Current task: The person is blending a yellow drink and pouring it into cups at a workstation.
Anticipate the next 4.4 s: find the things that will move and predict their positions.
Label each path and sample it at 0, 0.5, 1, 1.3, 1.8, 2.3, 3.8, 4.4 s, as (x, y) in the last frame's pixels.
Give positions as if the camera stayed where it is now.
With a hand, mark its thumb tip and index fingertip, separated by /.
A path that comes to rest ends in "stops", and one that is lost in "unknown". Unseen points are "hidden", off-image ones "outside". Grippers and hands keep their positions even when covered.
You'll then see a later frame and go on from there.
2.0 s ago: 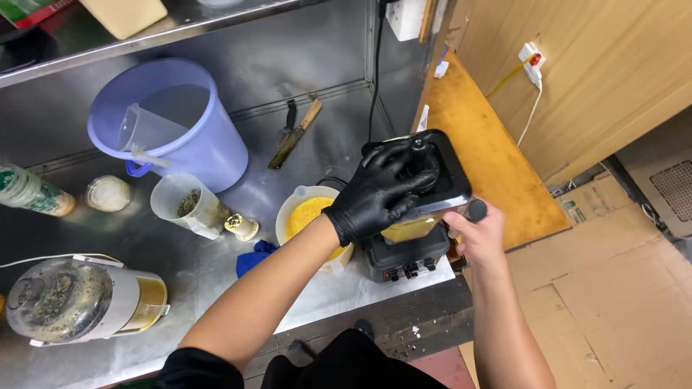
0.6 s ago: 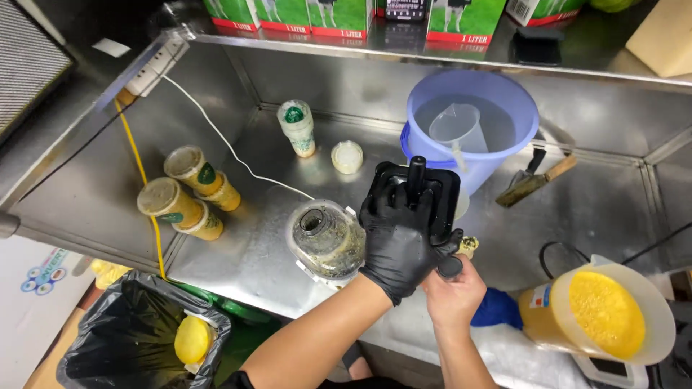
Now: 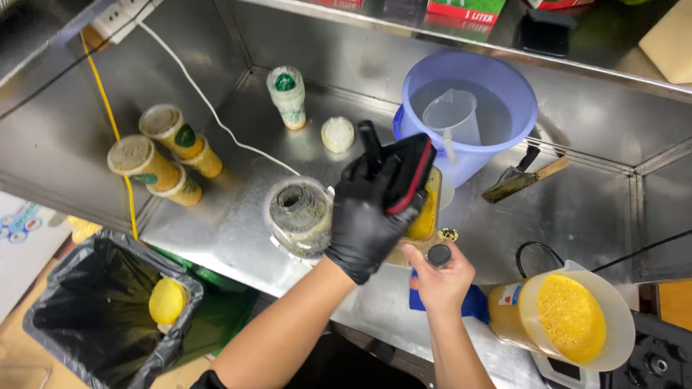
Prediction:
clear blender jar with handle: (424, 216) (389, 221) (407, 234) (429, 239) (430, 251) (444, 270) (529, 370) (424, 234)
black blender lid with tamper: (398, 175) (358, 159) (393, 169) (410, 173) (419, 185) (410, 179) (394, 262) (368, 250)
left hand: (421, 196)/(400, 154) (346, 173)/(344, 147) (360, 193)/(379, 147) (370, 205)/(391, 157) (374, 210)/(397, 164) (358, 177)/(385, 165) (363, 262)/(372, 257) (291, 220)/(280, 204)
right hand: (409, 246)/(419, 241) (408, 248)/(417, 247) (421, 266)/(430, 270) (443, 275)/(450, 273) (445, 286)/(452, 280) (461, 315)/(472, 304) outside (457, 276)/(461, 265)

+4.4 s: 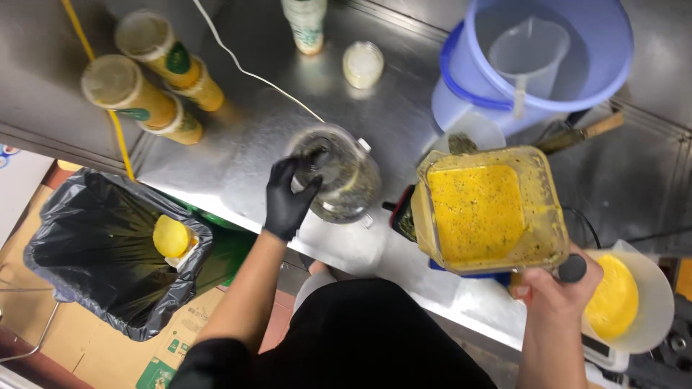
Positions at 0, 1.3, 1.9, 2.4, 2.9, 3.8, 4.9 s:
clear blender jar with handle: (489, 212) (394, 148) (373, 147) (371, 146) (369, 148) (365, 142) (363, 141)
left hand: (322, 181)/(308, 161) (334, 155)/(332, 132) (330, 159)/(327, 139) (332, 157)/(327, 143) (328, 161)/(327, 139) (331, 161)/(333, 139) (333, 160)/(334, 139)
right hand: (530, 266)/(531, 252) (436, 173)/(450, 168) (412, 164)/(436, 161) (413, 161)/(435, 156) (406, 161)/(428, 156) (401, 157)/(429, 153) (394, 155)/(415, 149)

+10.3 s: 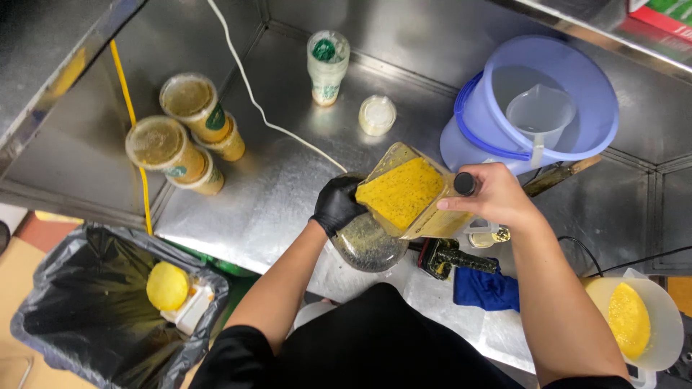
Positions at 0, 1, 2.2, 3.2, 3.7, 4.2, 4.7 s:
right hand: (442, 205)/(462, 199) (437, 203)/(452, 194) (436, 202)/(456, 193) (433, 201)/(450, 195) (433, 200)/(447, 190) stops

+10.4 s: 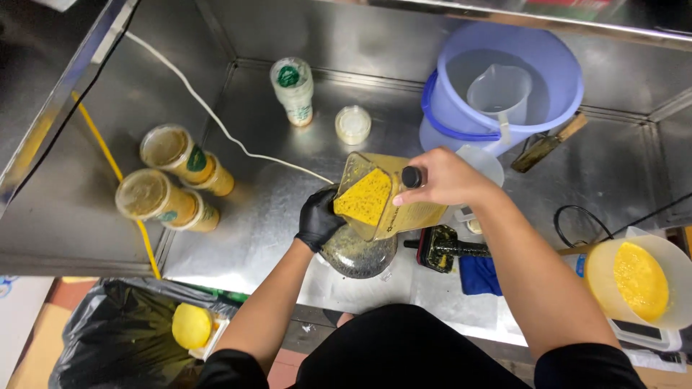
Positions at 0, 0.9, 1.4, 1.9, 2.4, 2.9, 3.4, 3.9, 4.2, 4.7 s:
right hand: (399, 203)/(402, 183) (393, 202)/(410, 186) (395, 201)/(415, 190) (392, 201)/(412, 188) (390, 203)/(405, 188) (390, 202)/(409, 184) (389, 201)/(406, 186) (389, 201)/(405, 188) (388, 202)/(402, 189) (393, 204)/(410, 189)

